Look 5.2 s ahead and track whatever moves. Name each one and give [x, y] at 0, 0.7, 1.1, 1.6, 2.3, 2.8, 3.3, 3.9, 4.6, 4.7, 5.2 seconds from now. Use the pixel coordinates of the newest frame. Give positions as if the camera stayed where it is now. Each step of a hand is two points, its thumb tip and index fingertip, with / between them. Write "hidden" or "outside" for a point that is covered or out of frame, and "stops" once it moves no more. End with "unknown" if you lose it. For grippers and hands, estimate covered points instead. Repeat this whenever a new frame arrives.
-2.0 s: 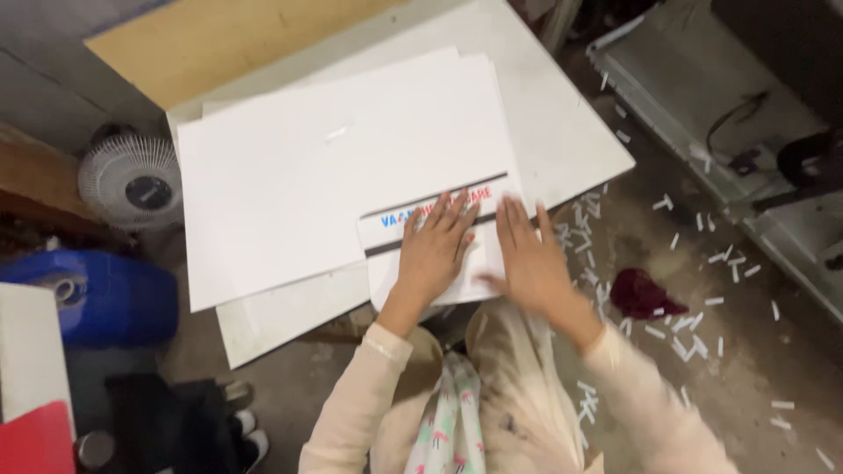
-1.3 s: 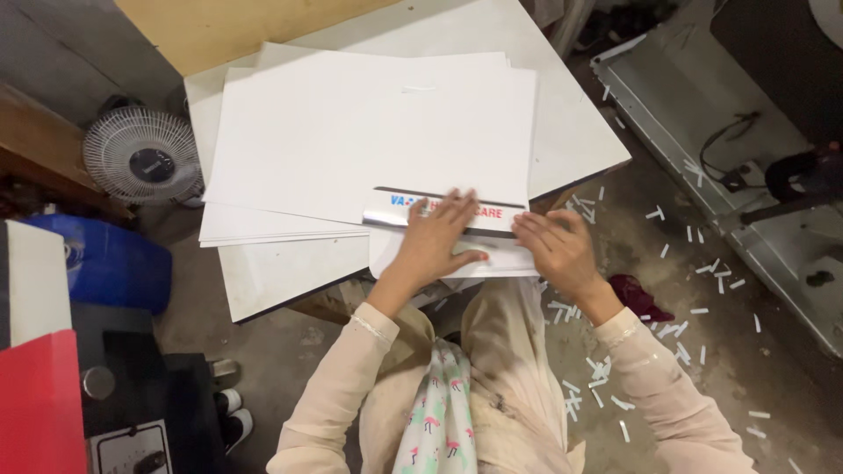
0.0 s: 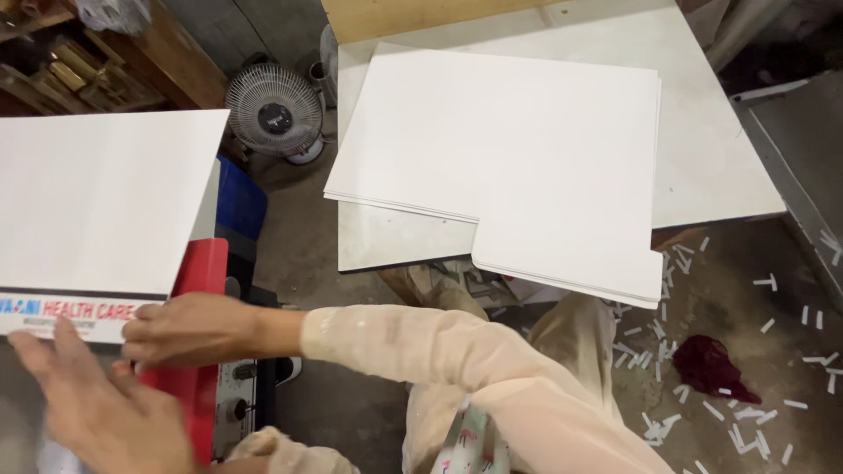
white printed card folder: [79, 217] [269, 147] stops
white printed card folder: [498, 151] [493, 147] [488, 144] [477, 147] [688, 184] [702, 127] [699, 131] [689, 132] [686, 135] [686, 132] [673, 128]
left hand: [126, 377]/[70, 331] [516, 308]/[530, 227] [530, 218]/[511, 197] [537, 209]/[523, 173] [534, 180]/[559, 169] [543, 233]/[545, 212] [539, 254]/[555, 221] [542, 240]/[558, 232] [538, 239]/[552, 232] [539, 237]/[551, 229] [547, 230]/[556, 222]
right hand: [124, 377]/[133, 339] [566, 301]/[558, 245] [586, 212]/[609, 215] [595, 209]/[615, 166] [628, 331]/[615, 320] [556, 229]/[562, 218] [559, 239]/[567, 232] [565, 231]/[564, 225] [557, 235]/[561, 232] [569, 236]/[575, 231] [667, 285]/[683, 271]

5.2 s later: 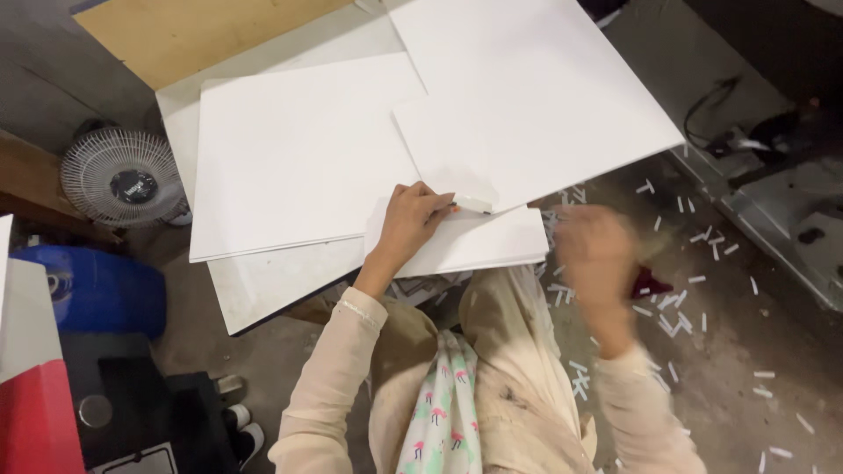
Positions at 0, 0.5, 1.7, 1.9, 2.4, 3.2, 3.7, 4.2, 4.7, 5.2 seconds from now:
white printed card folder: [520, 82] [467, 106] [335, 146] [338, 141] [346, 134] [379, 118] outside outside stops
white printed card folder: [336, 155] [336, 155] [336, 155] [336, 155] [336, 155] [336, 155] [336, 155] [336, 155] [376, 148] [377, 149]
left hand: [449, 210]/[453, 200] [424, 216]/[431, 196] [391, 205]/[371, 176] [459, 212]/[452, 174] [477, 216]/[478, 179] [369, 155]/[398, 132] outside [286, 362]/[198, 331] [429, 309]/[425, 223] [433, 282]/[430, 233]
right hand: [563, 224]/[570, 207] [562, 238]/[561, 231] [462, 225]/[486, 152] [467, 229]/[490, 159] [485, 229]/[498, 171] [507, 262]/[506, 235] [68, 436]/outside [297, 376]/[225, 282] [483, 288]/[459, 236] [484, 267]/[485, 258]

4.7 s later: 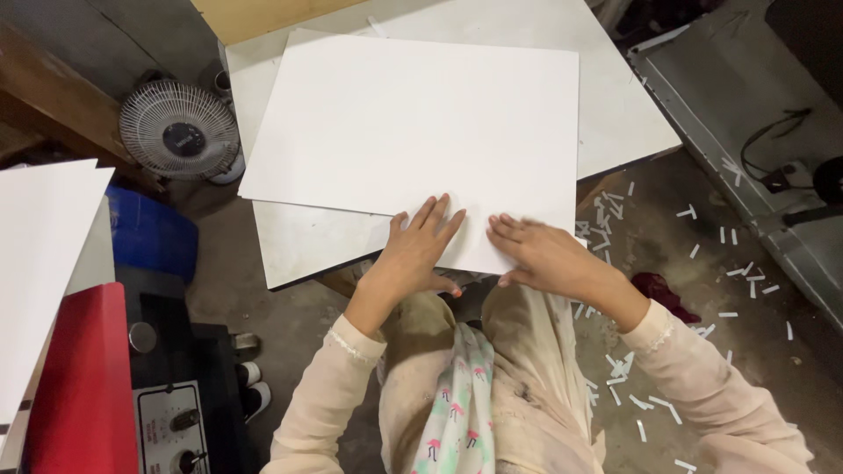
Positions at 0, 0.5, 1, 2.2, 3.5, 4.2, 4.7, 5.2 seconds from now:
white printed card folder: [421, 132] [423, 134] [417, 112] [415, 116] [603, 92] [597, 90] stops
left hand: [450, 298]/[459, 213] [458, 272]/[462, 224] [432, 162]/[426, 158] [485, 210]/[451, 149] [490, 203]/[495, 185] [495, 214]/[501, 201] [498, 217]/[505, 211] [489, 230]/[500, 225]
right hand: [506, 285]/[491, 231] [512, 264]/[514, 256] [537, 160]/[533, 155] [572, 214]/[581, 189] [500, 204]/[499, 194] [521, 208]/[523, 198] [511, 203]/[509, 197] [506, 217]/[503, 212]

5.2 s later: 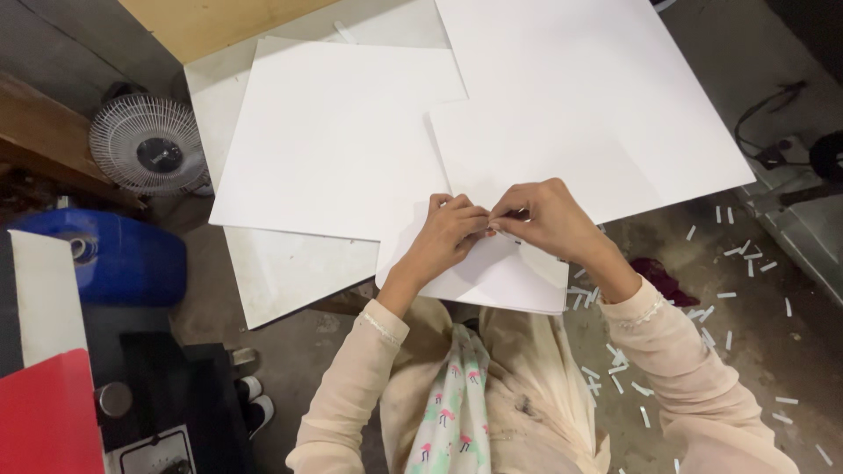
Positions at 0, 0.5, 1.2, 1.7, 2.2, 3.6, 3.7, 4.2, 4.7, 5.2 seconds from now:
white printed card folder: [580, 90] [576, 91] [571, 90] [498, 128] [372, 136] [376, 130] [380, 127] outside outside hidden
white printed card folder: [362, 142] [362, 142] [362, 142] [362, 142] [362, 142] [362, 142] [362, 142] [362, 142] [362, 142] [386, 147]
left hand: [480, 237]/[491, 231] [481, 238]/[486, 233] [491, 229]/[491, 222] [505, 278]/[512, 254] [441, 188]/[404, 156] [410, 205]/[400, 166] [397, 200]/[383, 162] [439, 350]/[398, 318] [370, 467]/[360, 461] [449, 322]/[453, 224]
right hand: [496, 224]/[493, 220] [498, 228]/[494, 223] [691, 254]/[713, 217] [582, 272]/[580, 268] [568, 175]/[567, 174] [539, 206]/[539, 168] [543, 190]/[538, 166] [191, 260]/[173, 247] outside/[70, 452] [502, 314]/[478, 243]

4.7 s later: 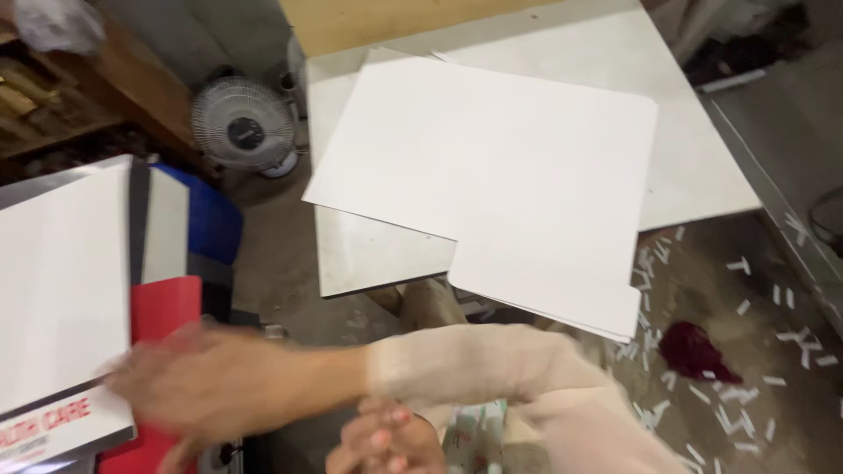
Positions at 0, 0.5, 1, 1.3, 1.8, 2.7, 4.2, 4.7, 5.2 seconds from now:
white printed card folder: [490, 161] [467, 160] [474, 176] [475, 136] [463, 142] [634, 137] [667, 137] stops
left hand: [400, 453]/[392, 444] [489, 337]/[512, 244] [475, 312]/[490, 282] [468, 186]/[462, 176] [493, 201]/[483, 166] [487, 207]/[508, 193] [519, 244]/[522, 236] [511, 247]/[523, 238] [507, 246]/[522, 236]
right hand: [188, 428]/[143, 371] [541, 342]/[531, 267] [546, 324]/[558, 317] [560, 202]/[576, 207] [609, 223]/[628, 201] [530, 241]/[522, 232] [530, 235]/[531, 229] [530, 240]/[529, 233] [524, 239]/[529, 234]

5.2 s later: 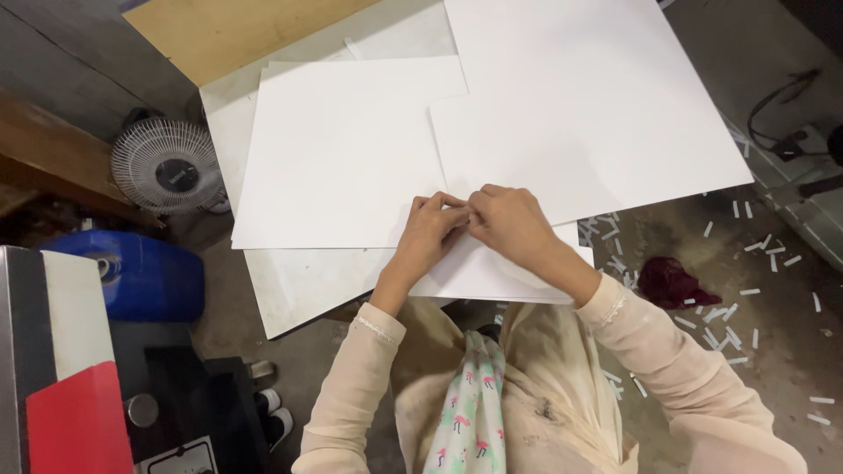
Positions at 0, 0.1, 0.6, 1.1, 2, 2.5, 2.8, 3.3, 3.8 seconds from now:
white printed card folder: [584, 90] [584, 89] [576, 88] [514, 122] [365, 165] [362, 168] [363, 168] [361, 169] [374, 161]
left hand: [463, 230]/[475, 217] [468, 228]/[476, 210] [467, 222]/[470, 209] [517, 256]/[505, 257] [436, 213]/[405, 185] [430, 210]/[415, 182] [427, 212]/[416, 184] [490, 226]/[491, 182] [428, 226]/[413, 185]
right hand: [476, 220]/[480, 214] [477, 219]/[478, 211] [587, 200]/[598, 193] [540, 262]/[539, 251] [553, 187]/[555, 188] [478, 257]/[489, 194] [493, 245]/[528, 177] [481, 257]/[512, 184] [510, 247]/[525, 202]

